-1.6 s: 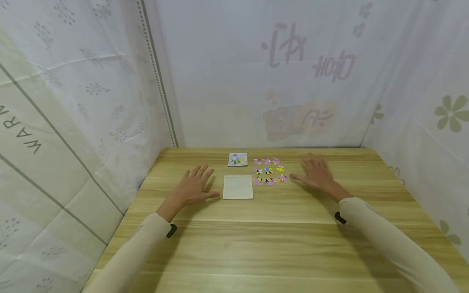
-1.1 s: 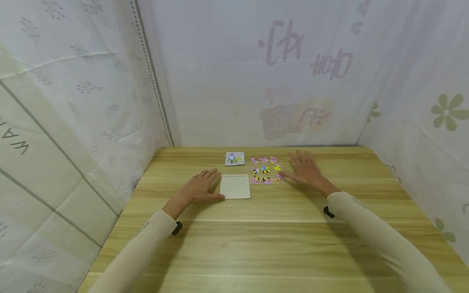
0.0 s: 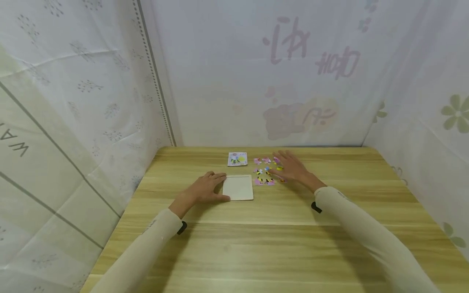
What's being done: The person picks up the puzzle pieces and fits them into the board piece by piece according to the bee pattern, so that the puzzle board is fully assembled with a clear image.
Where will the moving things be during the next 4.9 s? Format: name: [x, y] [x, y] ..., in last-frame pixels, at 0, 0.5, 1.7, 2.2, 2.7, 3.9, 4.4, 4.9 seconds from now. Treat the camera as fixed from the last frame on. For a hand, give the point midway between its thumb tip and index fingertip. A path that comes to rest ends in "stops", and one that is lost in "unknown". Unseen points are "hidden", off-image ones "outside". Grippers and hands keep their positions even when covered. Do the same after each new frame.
pink puzzle piece with red patch: [258, 160] [258, 160] [256, 161] [253, 164] [249, 169] [233, 181] [230, 181] [229, 180]
right hand: [267, 162] [261, 162] [253, 161] [250, 165] [246, 171] [228, 182] stops

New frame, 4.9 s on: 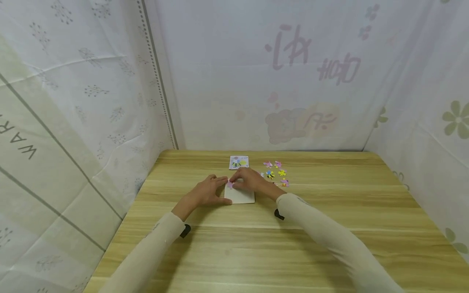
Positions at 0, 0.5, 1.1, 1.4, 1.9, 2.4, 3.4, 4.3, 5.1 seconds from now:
pink edge puzzle piece: [267, 164] [267, 164] [267, 164] [267, 164] [267, 164] [266, 163] [258, 168] [249, 178] [239, 182]
right hand: [226, 185] [226, 185] [233, 178] [241, 172] [255, 163] [261, 165] [252, 171] [244, 181] [234, 185]

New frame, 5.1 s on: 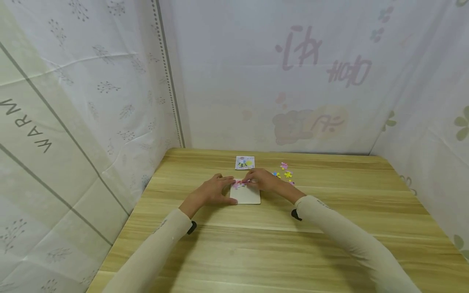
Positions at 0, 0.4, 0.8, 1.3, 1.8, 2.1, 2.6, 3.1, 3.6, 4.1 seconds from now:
right hand: [240, 185] [238, 185] [238, 185] [238, 186] [239, 186] [238, 185] [249, 177] [263, 170] [276, 165] [279, 167]

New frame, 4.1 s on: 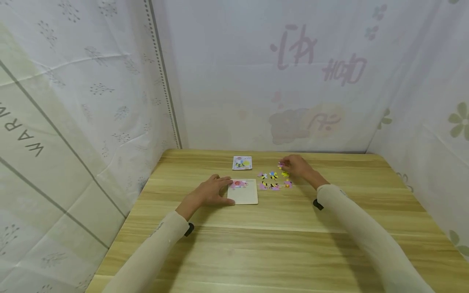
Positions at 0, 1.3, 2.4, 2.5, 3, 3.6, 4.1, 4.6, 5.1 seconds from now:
pink corner puzzle piece with yellow tip: [281, 164] [279, 165] [276, 167] [275, 167] [271, 171] [262, 177] [256, 182] [252, 184] [250, 184]
right hand: [276, 166] [274, 167] [271, 168] [270, 169] [265, 172] [257, 179] [252, 185] [246, 186] [244, 186]

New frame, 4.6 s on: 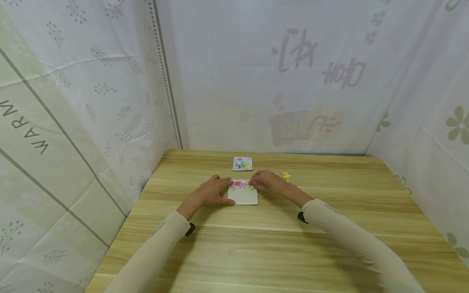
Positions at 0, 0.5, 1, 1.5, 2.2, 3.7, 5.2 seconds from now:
bee puzzle piece with white wing: [263, 176] [263, 176] [263, 176] [263, 176] [263, 176] [262, 176] [241, 187]
right hand: [247, 186] [244, 187] [244, 187] [248, 180] [258, 178] [256, 178] [233, 191]

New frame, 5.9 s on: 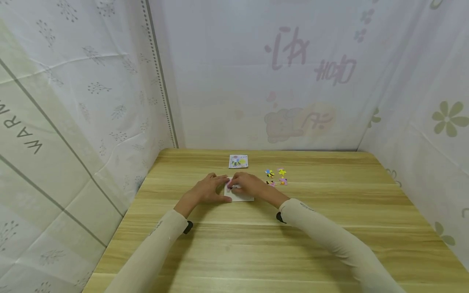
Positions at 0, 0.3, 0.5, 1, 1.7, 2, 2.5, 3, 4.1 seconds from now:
right hand: [224, 191] [224, 191] [224, 191] [228, 187] [249, 176] [256, 174] [262, 175] stops

